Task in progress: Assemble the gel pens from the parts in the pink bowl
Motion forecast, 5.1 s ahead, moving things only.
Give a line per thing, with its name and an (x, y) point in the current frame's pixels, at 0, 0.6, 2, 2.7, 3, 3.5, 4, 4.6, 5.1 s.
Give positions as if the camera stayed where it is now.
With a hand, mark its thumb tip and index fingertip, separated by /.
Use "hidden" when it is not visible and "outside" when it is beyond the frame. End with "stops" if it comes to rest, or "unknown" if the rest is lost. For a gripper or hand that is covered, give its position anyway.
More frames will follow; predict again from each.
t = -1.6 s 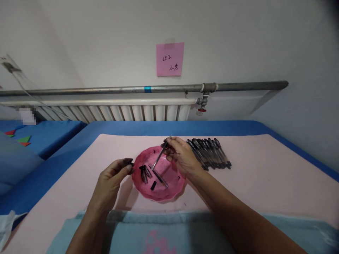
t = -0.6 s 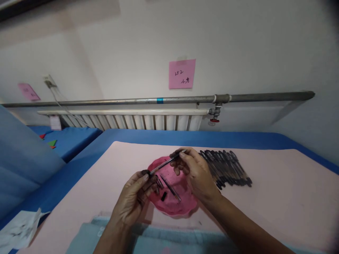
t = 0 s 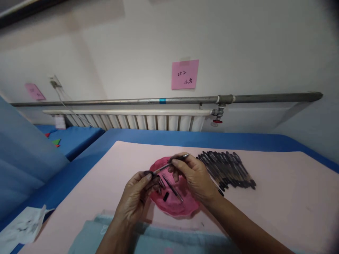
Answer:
clear gel pen with black grip: (168, 164) (171, 166) (170, 165) (161, 174) (162, 181) (158, 176) (157, 178) (160, 178) (213, 165)
clear pen cap with black clip: (156, 185) (156, 185) (156, 185) (156, 185) (156, 185) (148, 172) (136, 167) (149, 172) hidden
small black pen end plug: (152, 174) (155, 176) (158, 178) hidden hidden hidden hidden hidden hidden
left hand: (154, 175)/(150, 174) (156, 176)/(152, 176) (160, 180)/(157, 182) (148, 173)/(149, 171) (150, 174)/(152, 173) (152, 173)/(152, 174) (133, 167)/(133, 167) (152, 174)/(151, 175) (156, 175)/(158, 176)
right hand: (173, 159)/(174, 159) (169, 162)/(171, 163) (167, 165)/(168, 166) (165, 178)/(162, 178) (166, 184)/(162, 183) (159, 178)/(156, 174) (160, 178)/(155, 180) (159, 183)/(156, 184) (214, 166)/(209, 165)

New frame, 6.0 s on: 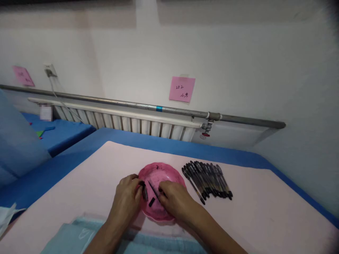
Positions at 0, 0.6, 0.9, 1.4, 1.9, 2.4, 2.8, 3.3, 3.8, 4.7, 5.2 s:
clear pen barrel: (155, 191) (158, 181) (149, 177) (146, 180) (144, 186) (145, 187) (144, 187) (149, 177) (126, 173) (135, 180) (151, 187)
thin black ink refill: hidden hidden hidden (117, 164) (112, 164) (115, 164) (116, 164) (144, 167) (124, 162) (138, 168) (156, 178)
black pen grip tip: (151, 202) (151, 202) (151, 202) (151, 202) (151, 202) (151, 202) (151, 202) (151, 202) (152, 201) (152, 198) (165, 168)
left hand: (139, 184)/(144, 184) (143, 181)/(145, 180) (153, 186)/(151, 190) (129, 169)/(127, 172) (122, 166)/(121, 169) (123, 166)/(122, 169) (123, 166)/(123, 171) (141, 175)/(144, 175) (128, 168)/(131, 168) (138, 174)/(141, 179) (152, 187)/(152, 196)
right hand: (164, 195)/(162, 196) (164, 189)/(162, 187) (158, 193)/(155, 188) (154, 191)/(147, 191) (153, 194)/(148, 197) (155, 193)/(151, 197) (155, 194)/(151, 199) (154, 188)/(147, 185) (149, 193)/(143, 194) (159, 202)/(153, 206) (166, 166)/(165, 162)

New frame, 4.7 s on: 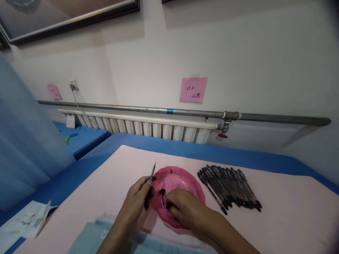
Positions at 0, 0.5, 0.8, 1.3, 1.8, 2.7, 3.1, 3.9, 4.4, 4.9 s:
clear pen barrel: (150, 185) (166, 193) (166, 193) (166, 196) (166, 197) (147, 190) (146, 181) (150, 181) stops
thin black ink refill: (153, 173) (171, 183) (170, 184) (169, 188) hidden hidden hidden hidden hidden hidden
black pen grip tip: (168, 205) (180, 174) (180, 173) (175, 179) (168, 182) (148, 169) (135, 169) (137, 170) stops
left hand: (152, 179)/(156, 184) (167, 192)/(168, 202) (167, 193)/(168, 201) (168, 193)/(169, 204) (170, 192)/(169, 181) (151, 176)/(151, 176) (142, 175)/(142, 173) (148, 174)/(145, 174) (150, 176)/(147, 177) (150, 176)/(148, 177)
right hand: (175, 208)/(169, 213) (181, 172)/(180, 167) (183, 171)/(181, 166) (176, 178)/(175, 170) (169, 186)/(169, 178) (167, 196)/(163, 200) (164, 189)/(159, 187) (164, 193)/(161, 194) (163, 194)/(164, 193) (164, 194)/(164, 197)

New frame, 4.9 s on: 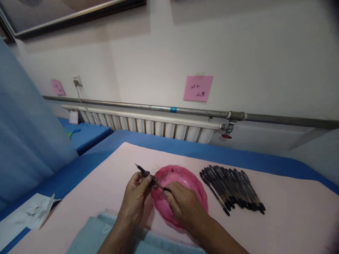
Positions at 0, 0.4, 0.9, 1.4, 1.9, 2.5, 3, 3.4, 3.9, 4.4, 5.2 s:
clear pen barrel: (153, 179) (153, 180) (153, 181) (149, 180) (156, 196) (167, 194) (167, 192) (157, 182) (228, 195) (262, 197) hidden
black pen grip tip: (141, 169) (141, 169) (142, 170) (139, 167) (160, 175) (173, 184) hidden hidden hidden hidden hidden
clear pen cap with black clip: hidden hidden hidden (172, 201) (180, 171) (182, 171) (174, 180) (155, 164) hidden hidden hidden
small black pen end plug: (165, 189) (165, 190) (165, 190) (158, 192) (152, 219) hidden hidden hidden hidden hidden hidden
left hand: (153, 174)/(150, 175) (153, 174)/(151, 176) (154, 175)/(151, 177) (149, 173)/(148, 174) (163, 184)/(163, 187) (168, 194)/(169, 200) (171, 190)/(170, 185) (162, 181)/(162, 178) (178, 219)/(174, 199) (174, 234)/(175, 218) outside
right hand: (166, 193)/(166, 195) (166, 193)/(166, 195) (167, 193)/(167, 200) (173, 193)/(171, 194) (179, 174)/(178, 171) (185, 167)/(185, 166) (174, 179)/(175, 179) (162, 202)/(160, 199) (230, 211)/(222, 205) (260, 206)/(252, 200) outside

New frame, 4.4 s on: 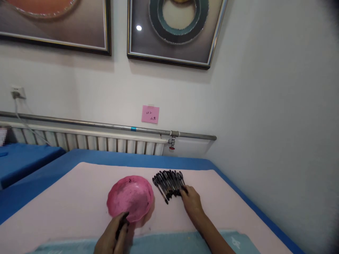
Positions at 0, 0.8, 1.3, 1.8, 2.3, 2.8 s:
left hand: (124, 224)/(126, 214) outside unknown
right hand: (182, 189)/(179, 187) (186, 246)/(181, 242) outside outside outside outside

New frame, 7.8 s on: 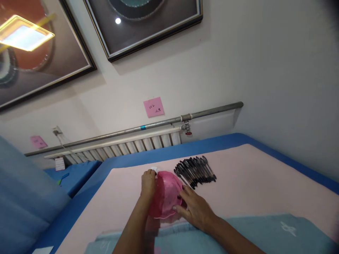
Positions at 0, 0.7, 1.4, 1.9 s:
small white tissue: (153, 171) (156, 177) stops

